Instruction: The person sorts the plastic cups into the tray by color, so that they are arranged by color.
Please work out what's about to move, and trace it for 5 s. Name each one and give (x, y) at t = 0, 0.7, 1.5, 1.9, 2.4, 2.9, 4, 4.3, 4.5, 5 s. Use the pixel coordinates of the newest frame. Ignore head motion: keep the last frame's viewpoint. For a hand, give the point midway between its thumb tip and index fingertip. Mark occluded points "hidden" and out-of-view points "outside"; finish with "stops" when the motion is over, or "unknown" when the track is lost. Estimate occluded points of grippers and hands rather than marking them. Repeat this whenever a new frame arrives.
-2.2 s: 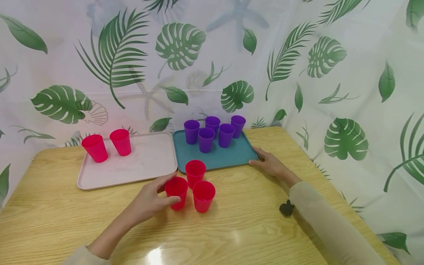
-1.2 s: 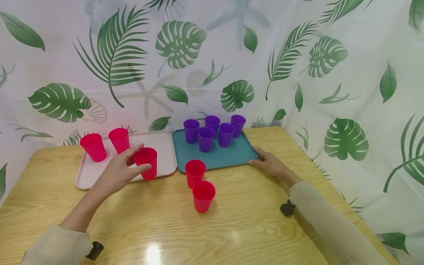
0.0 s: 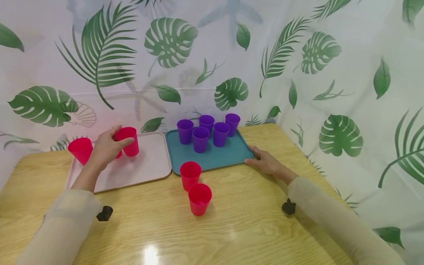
red plastic cup: (128, 141) (137, 139) stops
red plastic cup: (190, 174) (190, 174) (190, 174) (190, 174) (190, 174) (190, 174) (191, 174) (193, 174) (192, 171) (179, 166)
left hand: (141, 131) (149, 132) (143, 123) (145, 129) (162, 146) (178, 157) (199, 166) (201, 165) (200, 163) (188, 155)

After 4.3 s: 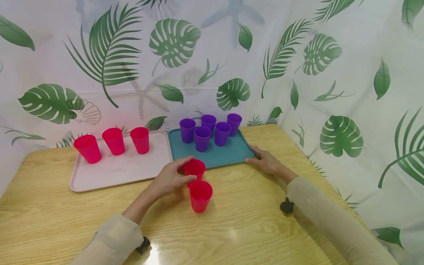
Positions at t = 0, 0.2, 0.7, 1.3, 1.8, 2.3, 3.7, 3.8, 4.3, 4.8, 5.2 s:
red plastic cup: (195, 172) (194, 169) (181, 163) (150, 162) (118, 162) (86, 165) stops
left hand: (202, 164) (202, 161) (190, 154) (161, 152) (132, 152) (101, 153) (92, 151) (88, 149) (76, 139) (114, 145) (143, 155)

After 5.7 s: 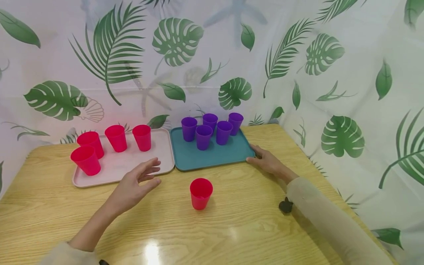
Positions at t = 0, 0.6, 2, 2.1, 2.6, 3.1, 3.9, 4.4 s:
red plastic cup: (201, 194) (201, 194) (201, 193) (200, 192) (188, 187) (167, 173) (128, 156) (116, 154)
left hand: (171, 167) (189, 172) (212, 182) (211, 181) (198, 175) (179, 162) (141, 145) (130, 143)

